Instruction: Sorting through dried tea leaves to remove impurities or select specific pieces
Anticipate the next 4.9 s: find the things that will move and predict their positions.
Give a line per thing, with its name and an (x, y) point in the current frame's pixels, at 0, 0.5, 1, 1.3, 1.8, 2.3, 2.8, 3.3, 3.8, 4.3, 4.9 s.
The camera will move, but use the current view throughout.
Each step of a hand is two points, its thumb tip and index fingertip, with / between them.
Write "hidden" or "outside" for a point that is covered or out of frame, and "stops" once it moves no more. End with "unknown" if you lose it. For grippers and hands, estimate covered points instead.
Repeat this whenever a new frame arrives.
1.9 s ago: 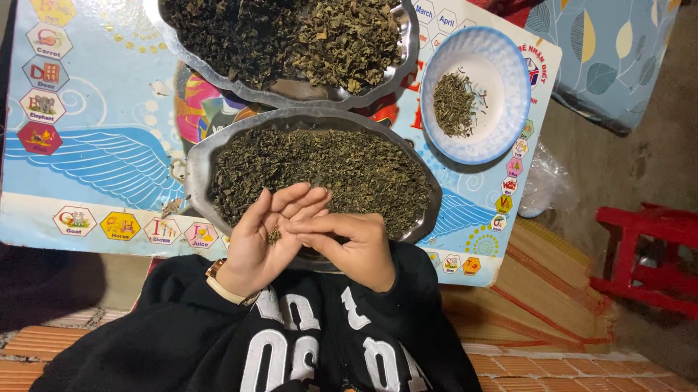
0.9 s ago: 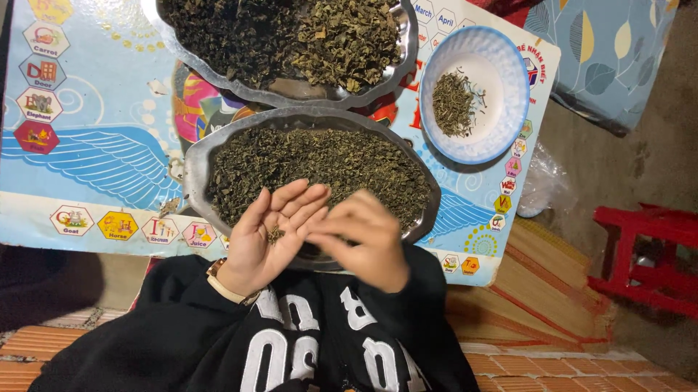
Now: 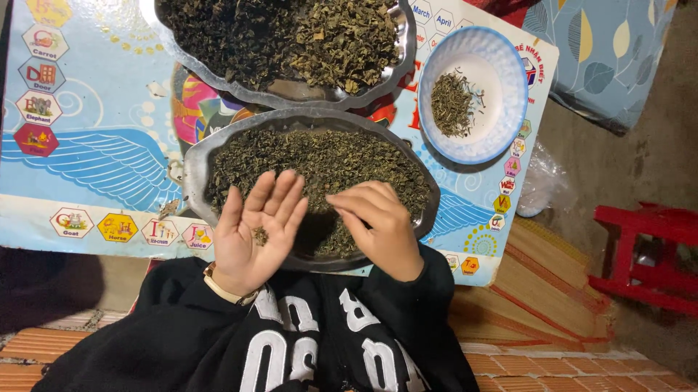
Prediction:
small bunch of tea stems: (261, 235) (259, 232) (261, 232) (264, 233) hidden hidden hidden hidden hidden (477, 187) hidden
left hand: (232, 192)/(270, 173) (231, 190)/(266, 173) (237, 189)/(270, 175) (246, 190)/(277, 178) (309, 225)/(319, 214) (314, 226)/(315, 226) (261, 207)/(296, 210) (308, 266)/(358, 233) (309, 271)/(345, 260) (243, 263)/(235, 232) (217, 241)/(231, 213)
right hand: (337, 205)/(326, 202) (339, 195)/(339, 192) (338, 192)/(338, 195) (340, 189)/(340, 192) (334, 215)/(333, 216) (326, 222)/(324, 229) (343, 211)/(329, 183) (329, 198)/(292, 182) (324, 199)/(287, 194) (509, 149)/(495, 127) (475, 124)/(474, 94)

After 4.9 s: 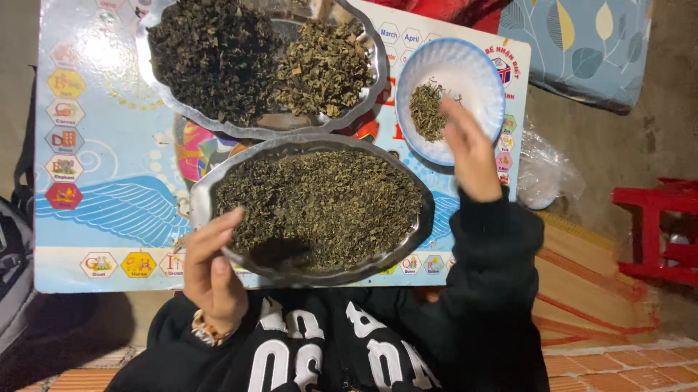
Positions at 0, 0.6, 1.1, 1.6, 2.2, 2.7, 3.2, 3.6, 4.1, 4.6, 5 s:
left hand: (219, 261)/(230, 235) (194, 221)/(198, 204) (196, 224)/(206, 210) (201, 224)/(209, 211) (206, 221)/(215, 212) (206, 220)/(221, 214) (207, 220)/(222, 216) stops
right hand: (447, 126)/(445, 98) (355, 239)/(372, 180) (349, 224)/(351, 191) (351, 240)/(366, 196) (343, 222)/(341, 196) (314, 227)/(311, 191) (342, 213)/(335, 196) (352, 216)/(347, 206) (312, 211)/(311, 213) (339, 205)/(334, 205) (369, 191)/(366, 189)

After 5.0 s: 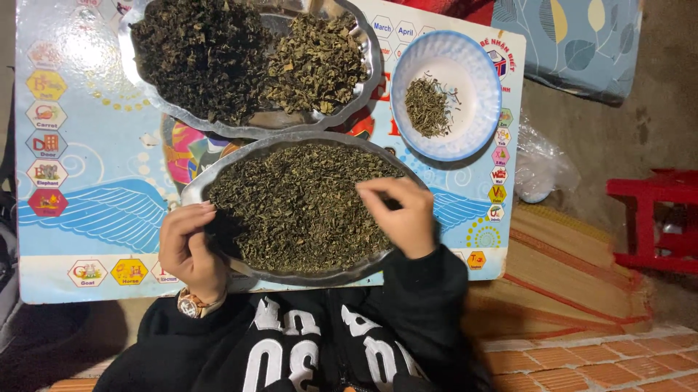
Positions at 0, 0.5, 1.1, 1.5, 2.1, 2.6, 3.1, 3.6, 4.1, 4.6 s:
handful of dried green tea leaves: hidden hidden hidden hidden (296, 223) (308, 217) (316, 215) (316, 215) hidden hidden
left hand: (195, 222)/(214, 219) (193, 220)/(213, 218) (196, 221)/(214, 218) (212, 214)/(231, 210) (246, 215)/(250, 198) (289, 236)/(281, 190) (303, 236)/(309, 195) (280, 212)/(285, 206) (297, 225)/(306, 219) (282, 211)/(290, 209)
right hand: (362, 189)/(359, 186) (444, 148)/(450, 130) (355, 234)/(369, 179) (340, 216)/(337, 188) (330, 232)/(322, 202) (331, 233)/(337, 190) (324, 230)/(317, 188) (346, 219)/(342, 186) (327, 220)/(323, 201) (342, 215)/(341, 213)

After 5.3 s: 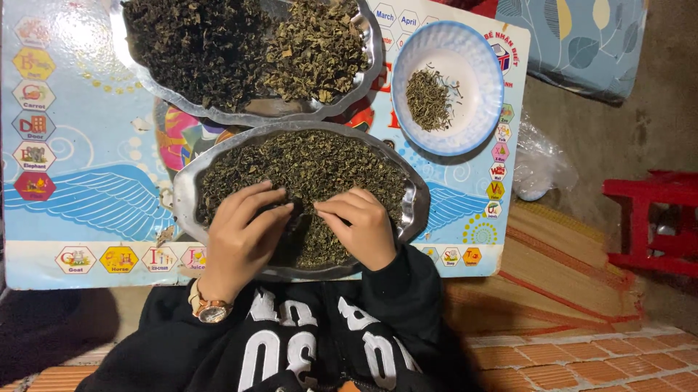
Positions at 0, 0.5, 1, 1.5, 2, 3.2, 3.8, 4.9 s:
left hand: (288, 211)/(293, 208) (305, 224)/(308, 217) (304, 222)/(302, 224) (295, 220)/(302, 218) (301, 230)/(305, 230) (263, 218)/(264, 231) (273, 220)/(270, 225) (291, 221)/(288, 227)
right hand: (320, 209)/(314, 207) (316, 218)/(309, 218) (311, 218)/(305, 221) (312, 219)/(307, 219) (307, 227)/(307, 228) (307, 237)/(309, 240) (317, 228)/(317, 230) (336, 213)/(328, 212)

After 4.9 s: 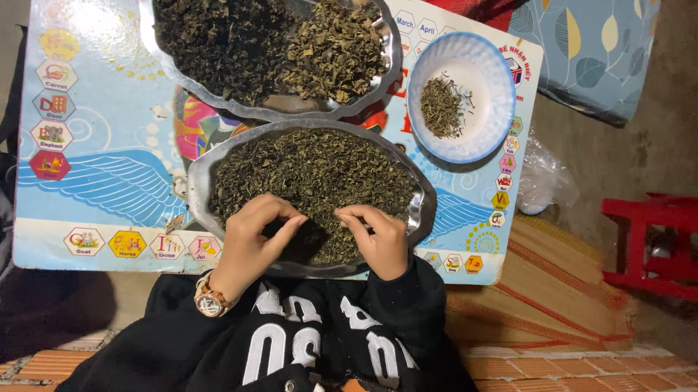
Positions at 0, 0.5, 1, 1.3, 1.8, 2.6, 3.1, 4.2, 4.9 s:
left hand: (302, 215)/(299, 221) (316, 230)/(314, 233) (321, 245)/(321, 243) (319, 248)/(318, 247) (297, 219)/(302, 218) (288, 215)/(291, 215) (288, 216)/(293, 217) (289, 213)/(292, 214) (255, 201)/(256, 198)
right hand: (346, 211)/(338, 209) (331, 228)/(328, 235) (320, 239)/(317, 243) (315, 252)/(314, 249) (442, 150)/(443, 147) (363, 213)/(358, 206) (357, 212)/(367, 184) (363, 240)/(375, 197) (361, 215)/(363, 187)

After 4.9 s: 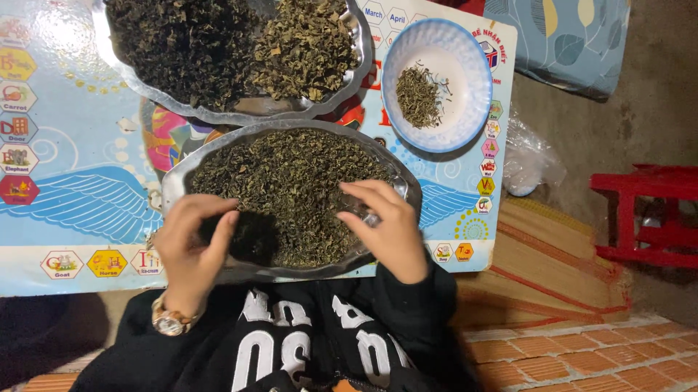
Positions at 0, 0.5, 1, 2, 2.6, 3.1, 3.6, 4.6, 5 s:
left hand: (233, 209)/(233, 205) (250, 209)/(236, 184) (272, 214)/(267, 187) (263, 211)/(282, 202) (258, 211)/(279, 204) (258, 212)/(280, 207) stops
right hand: (343, 213)/(343, 185) (341, 224)/(350, 194) (300, 220)/(310, 181) (351, 196)/(353, 190) (351, 190)/(356, 193) (370, 190)/(369, 182) (332, 200)/(335, 199) (351, 196)/(351, 196) (372, 190)/(377, 191)

